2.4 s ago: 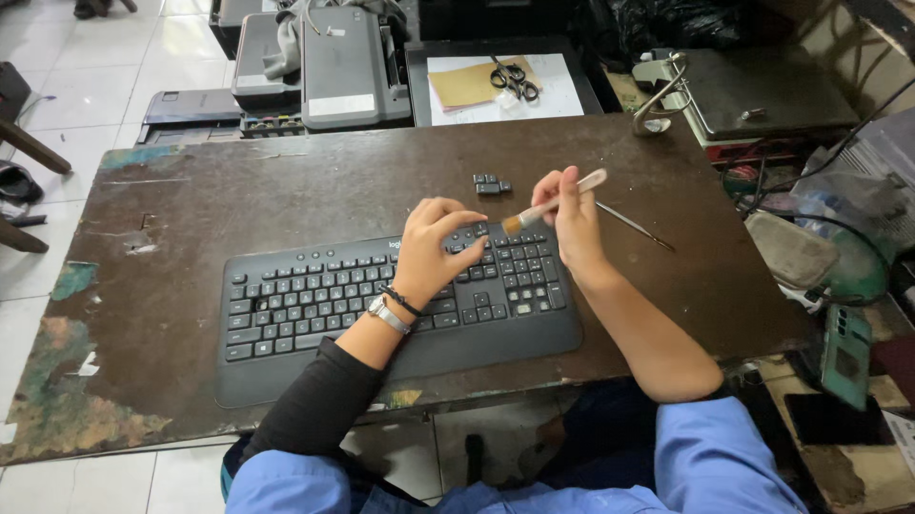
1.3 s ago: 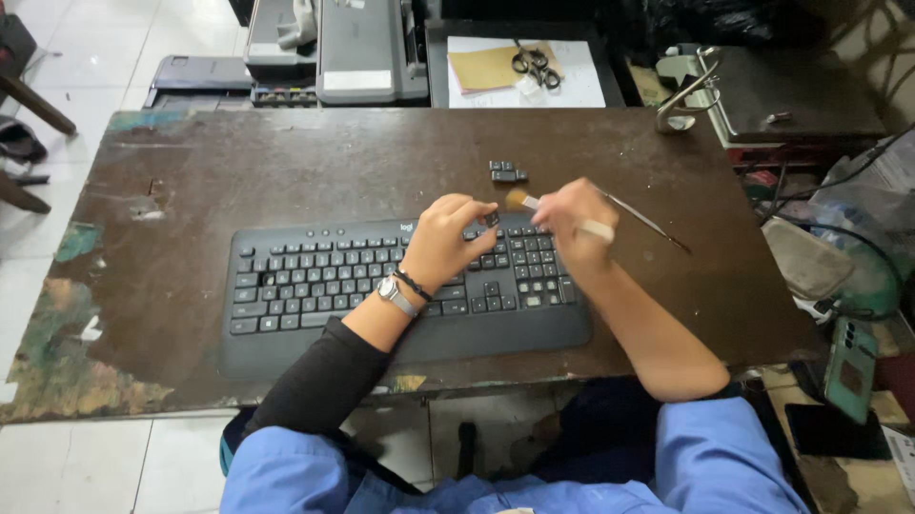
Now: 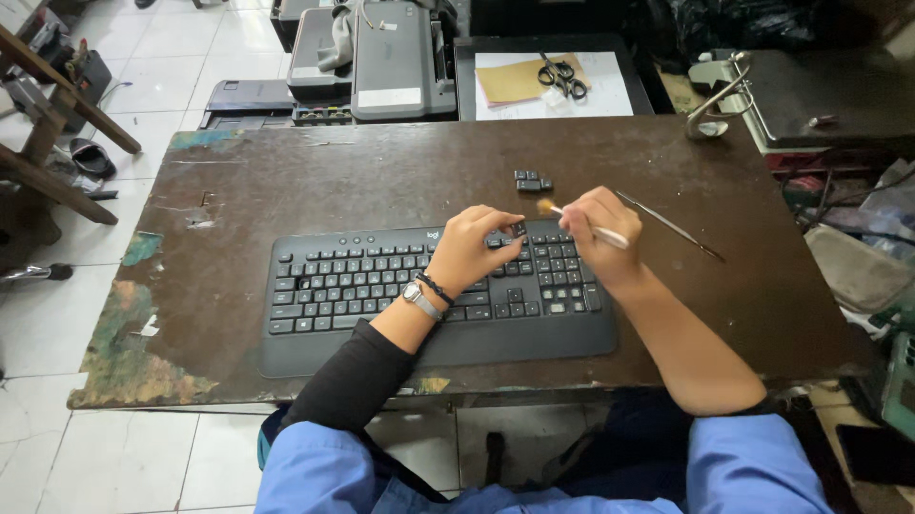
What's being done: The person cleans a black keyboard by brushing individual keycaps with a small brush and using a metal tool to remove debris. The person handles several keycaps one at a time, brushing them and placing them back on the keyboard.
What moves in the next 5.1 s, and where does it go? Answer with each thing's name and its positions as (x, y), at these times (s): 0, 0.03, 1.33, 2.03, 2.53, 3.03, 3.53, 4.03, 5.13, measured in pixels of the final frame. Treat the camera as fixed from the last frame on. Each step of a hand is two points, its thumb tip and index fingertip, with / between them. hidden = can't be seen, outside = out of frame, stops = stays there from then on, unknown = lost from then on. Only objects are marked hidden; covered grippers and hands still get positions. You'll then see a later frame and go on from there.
small brush with pale handle: (582, 223) (580, 230) (585, 217) (566, 238) (571, 223) (574, 217) (584, 209) (604, 193) (581, 215)
black keycap: (518, 228) (518, 229) (511, 221) (511, 225) (507, 214) (514, 212) (517, 217) (509, 203) (513, 214)
left hand: (522, 239)/(520, 221) (521, 239)/(520, 221) (517, 233)/(511, 214) (518, 237)/(512, 215) (511, 226)/(507, 210) (518, 225)/(515, 205) (519, 231)/(522, 209) (513, 217)/(513, 190) (516, 229)/(512, 206)
right hand: (562, 212)/(562, 234) (565, 217)/(561, 238) (569, 204)/(565, 229) (542, 232)/(541, 251) (552, 206)/(552, 224) (575, 199)/(555, 226) (593, 181)/(569, 216) (587, 186)/(589, 190) (554, 215)/(570, 216)

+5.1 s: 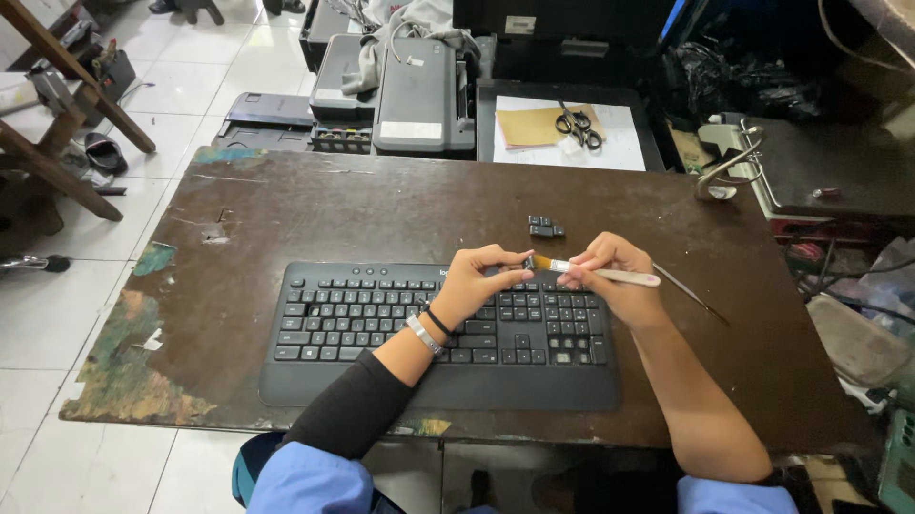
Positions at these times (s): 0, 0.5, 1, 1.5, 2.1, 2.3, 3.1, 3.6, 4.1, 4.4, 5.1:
small brush with pale handle: (595, 271) (586, 279) (588, 271) (585, 285) (599, 272) (583, 287) (590, 289) (620, 275) (599, 324) (611, 326) (607, 338)
black keycap: (528, 263) (534, 263) (531, 260) (530, 259) (526, 252) (523, 255) (527, 262) (534, 263) (561, 307) (584, 331) (589, 341)
left hand: (529, 278)/(528, 255) (535, 273)/(537, 250) (534, 270)/(535, 250) (533, 270)/(535, 250) (527, 263)/(533, 239) (527, 264)/(534, 243) (527, 270)/(534, 254) (538, 276)/(542, 254) (551, 317)/(562, 295) (549, 345)/(563, 307) (595, 391)/(584, 344)
right hand: (568, 269)/(584, 271) (556, 276)/(570, 279) (567, 265)/(581, 270) (557, 291)/(575, 287) (567, 266)/(584, 272) (546, 285)/(564, 288) (555, 293)/(572, 292) (594, 264)/(603, 267) (563, 319)/(565, 300) (590, 341)/(591, 323) (594, 349)/(595, 337)

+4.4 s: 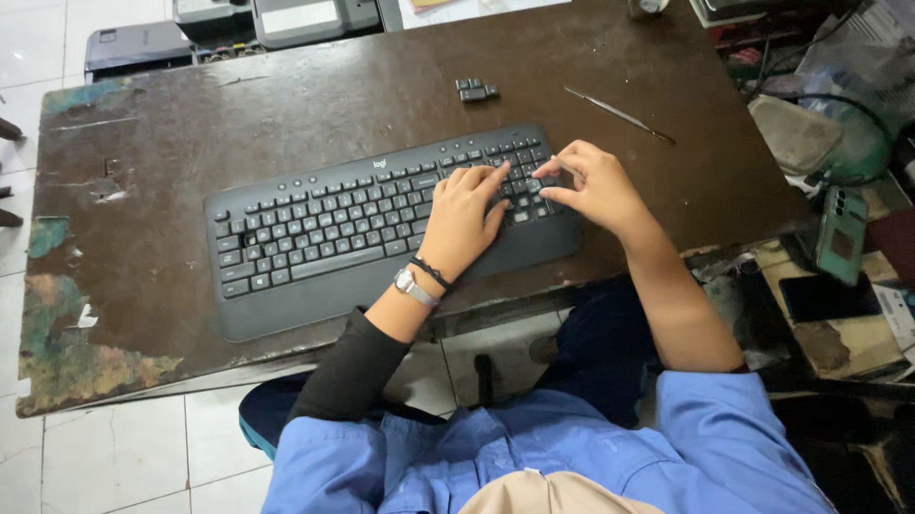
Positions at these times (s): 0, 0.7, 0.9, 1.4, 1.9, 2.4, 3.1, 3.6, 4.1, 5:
small brush with pale handle: (560, 171) (560, 187) (562, 185) (556, 185) (542, 202) (540, 108) (504, 24) (512, 84) (528, 81) (518, 117)
black keycap: (473, 83) (473, 83) (473, 83) (473, 83) (473, 83) (473, 83) (489, 55) (489, 112) (481, 108) (448, 134)
left hand: (503, 207)/(507, 163) (557, 239)/(537, 195) (556, 239)/(527, 192) (558, 242)/(527, 190) (556, 238)/(532, 198) (560, 240)/(538, 191) (560, 242)/(519, 192) (567, 269)/(546, 208) (479, 140)/(473, 97) (465, 142)/(458, 116)
right hand: (543, 192)/(540, 174) (549, 202)/(549, 190) (549, 201)/(550, 193) (548, 201)/(550, 194) (550, 204)/(554, 204) (527, 123)/(542, 123) (491, 53)/(499, 51) (496, 117)/(494, 105) (481, 112)/(481, 101) (513, 104)/(496, 127)

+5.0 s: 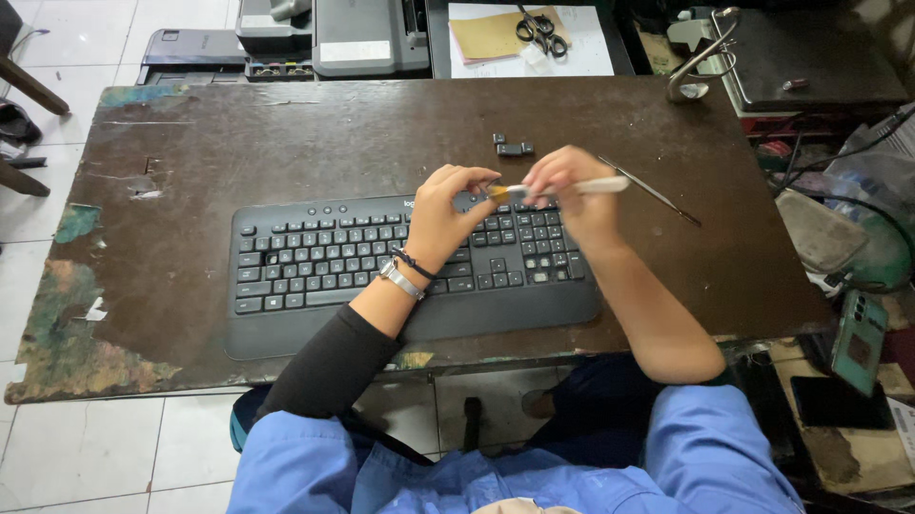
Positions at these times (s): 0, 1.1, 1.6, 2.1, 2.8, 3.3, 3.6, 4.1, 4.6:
small brush with pale handle: (558, 188) (567, 179) (551, 195) (560, 181) (554, 183) (553, 190) (565, 165) (538, 189) (530, 189)
right hand: (556, 178)/(534, 192) (552, 155)/(548, 182) (529, 169)/(527, 199) (549, 153)/(544, 183) (537, 155)/(535, 187) (542, 181)/(533, 199) (540, 153)/(536, 175) (499, 193)/(493, 207) (498, 206)/(499, 197)

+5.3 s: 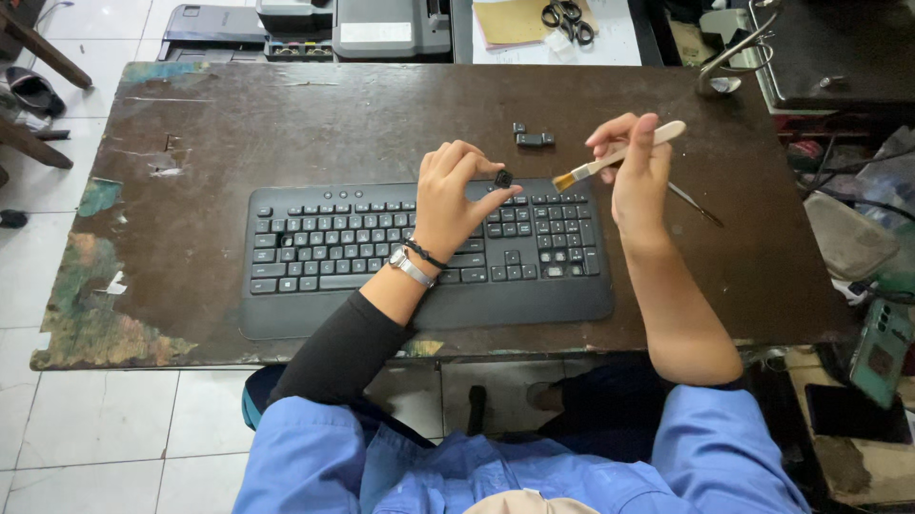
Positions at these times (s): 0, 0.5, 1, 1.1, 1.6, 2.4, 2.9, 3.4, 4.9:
small brush with pale handle: (618, 156) (576, 180) (562, 197) (561, 198) (577, 187) (560, 201) (554, 200) (573, 190) (560, 209)
right hand: (657, 121)/(592, 145) (566, 178)/(553, 191) (544, 187)/(544, 207) (544, 192)/(543, 211) (571, 170)/(557, 194) (549, 182)/(541, 204) (545, 184)/(535, 210) (566, 168)/(559, 196) (543, 201)/(543, 218)

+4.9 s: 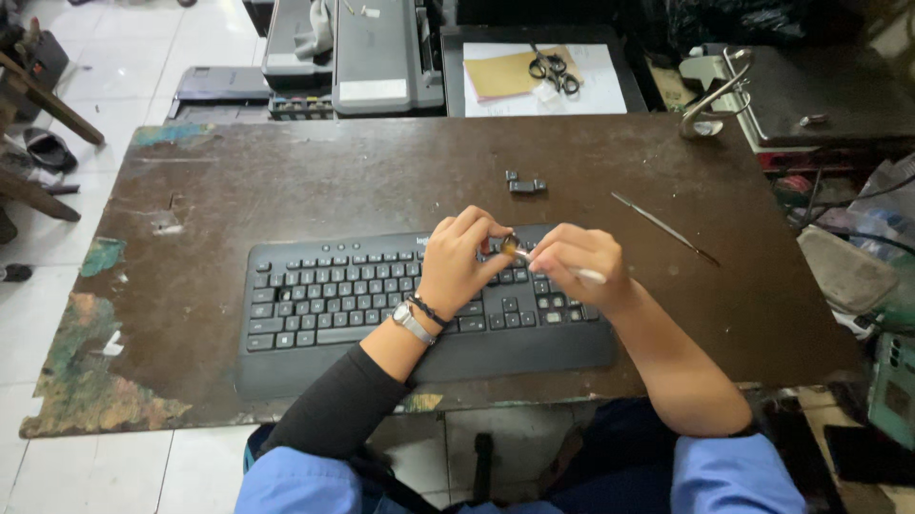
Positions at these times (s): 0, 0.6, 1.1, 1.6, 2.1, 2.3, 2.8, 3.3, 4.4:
small brush with pale handle: (553, 264) (550, 245) (575, 233) (582, 228) (545, 231) (554, 238) (585, 230) (600, 294) (576, 314)
black keycap: (510, 243) (501, 226) (505, 233) (512, 239) (512, 232) (512, 235) (532, 248) (559, 289) hidden
left hand: (515, 253)/(504, 237) (509, 238)/(496, 222) (514, 246)/(501, 230) (525, 249)/(506, 234) (521, 245)/(509, 233) (519, 247)/(509, 233) (525, 259)/(530, 237) (550, 308)/(553, 279) (573, 351)/(554, 309)
right hand: (537, 257)/(537, 273) (538, 234)/(534, 255) (578, 213)/(556, 239) (551, 222)/(560, 229) (506, 244)/(519, 230) (518, 241)/(518, 227) (541, 239)/(537, 231) (568, 297)/(564, 281) (565, 312)/(556, 300)

